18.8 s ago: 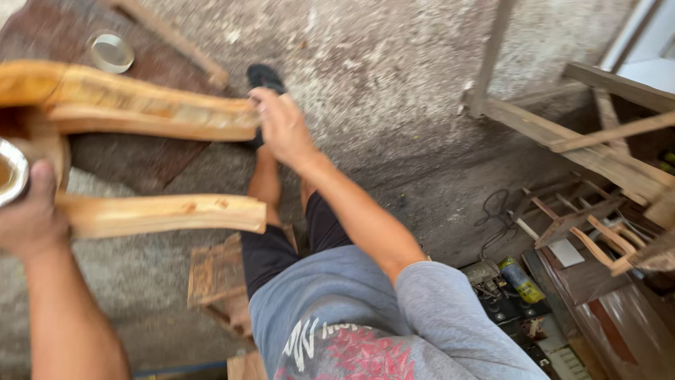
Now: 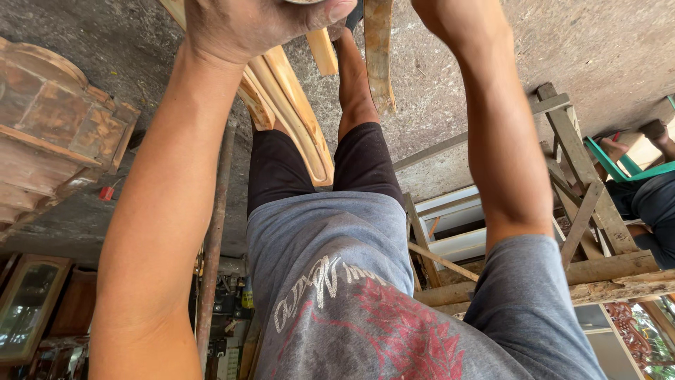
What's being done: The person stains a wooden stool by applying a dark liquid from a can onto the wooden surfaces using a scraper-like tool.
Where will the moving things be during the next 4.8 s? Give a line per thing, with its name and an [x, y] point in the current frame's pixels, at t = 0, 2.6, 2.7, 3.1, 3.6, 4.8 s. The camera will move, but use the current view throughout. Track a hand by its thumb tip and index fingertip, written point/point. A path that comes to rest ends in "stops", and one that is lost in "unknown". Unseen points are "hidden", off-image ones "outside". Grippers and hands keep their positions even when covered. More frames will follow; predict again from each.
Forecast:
wooden stool with curved legs: hidden hidden hidden hidden [216, 117] [306, 32]
open stain can with yellow label: hidden hidden hidden hidden [338, 90] [267, 105]
dark metal scraper: hidden [378, 196] [390, 193] [363, 180] [396, 167] [378, 130]

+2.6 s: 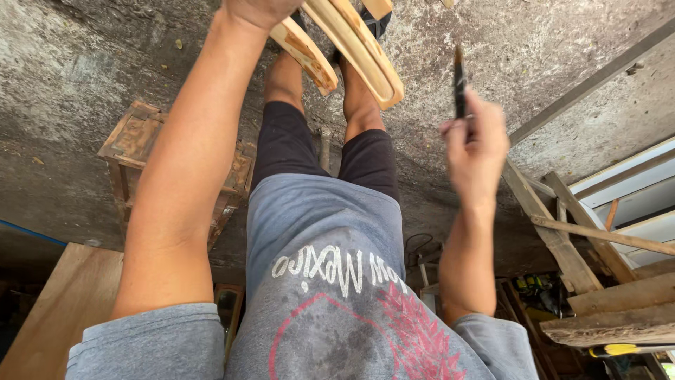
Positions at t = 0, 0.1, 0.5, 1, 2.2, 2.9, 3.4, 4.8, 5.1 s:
open stain can with yellow label: hidden hidden hidden outside outside outside [187, 30] [101, 6] outside
dark metal scraper: [460, 90] [463, 50] outside outside outside outside hidden outside outside
right hand: [462, 115]/[463, 88] [482, 81]/[482, 56] outside outside [399, 15]/[411, 1] outside outside outside outside

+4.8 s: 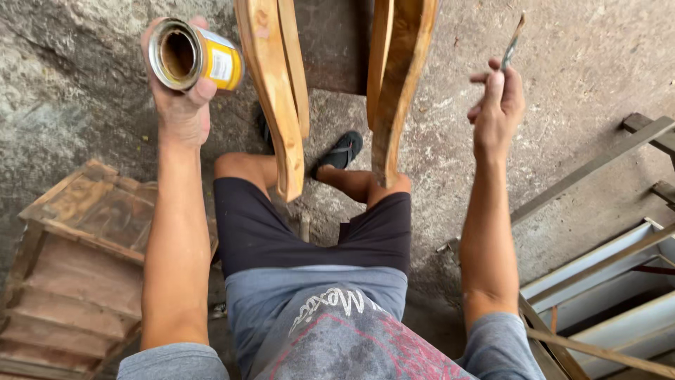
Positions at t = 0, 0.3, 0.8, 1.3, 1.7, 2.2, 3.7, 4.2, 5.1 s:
open stain can with yellow label: [194, 57] [241, 17] [327, 13] [341, 5] outside outside stops
dark metal scraper: [510, 47] [441, 78] [413, 56] [386, 34] [387, 27] [387, 24] [387, 17] stops
left hand: [206, 94]/[168, 25] [279, 38]/outside [345, 44]/outside [346, 41]/outside [330, 25]/[344, 17] [347, 43]/[337, 6] [339, 50]/[328, 14] [341, 49]/[334, 5] [342, 48]/[334, 2]
right hand: [498, 73]/[489, 60] [433, 71]/[434, 67] [420, 44]/[406, 28] [392, 41]/[383, 36] [390, 38]/[392, 37] [394, 38]/[391, 36] [401, 37]/[389, 25] [394, 30]/[391, 22] [394, 27]/[390, 23]

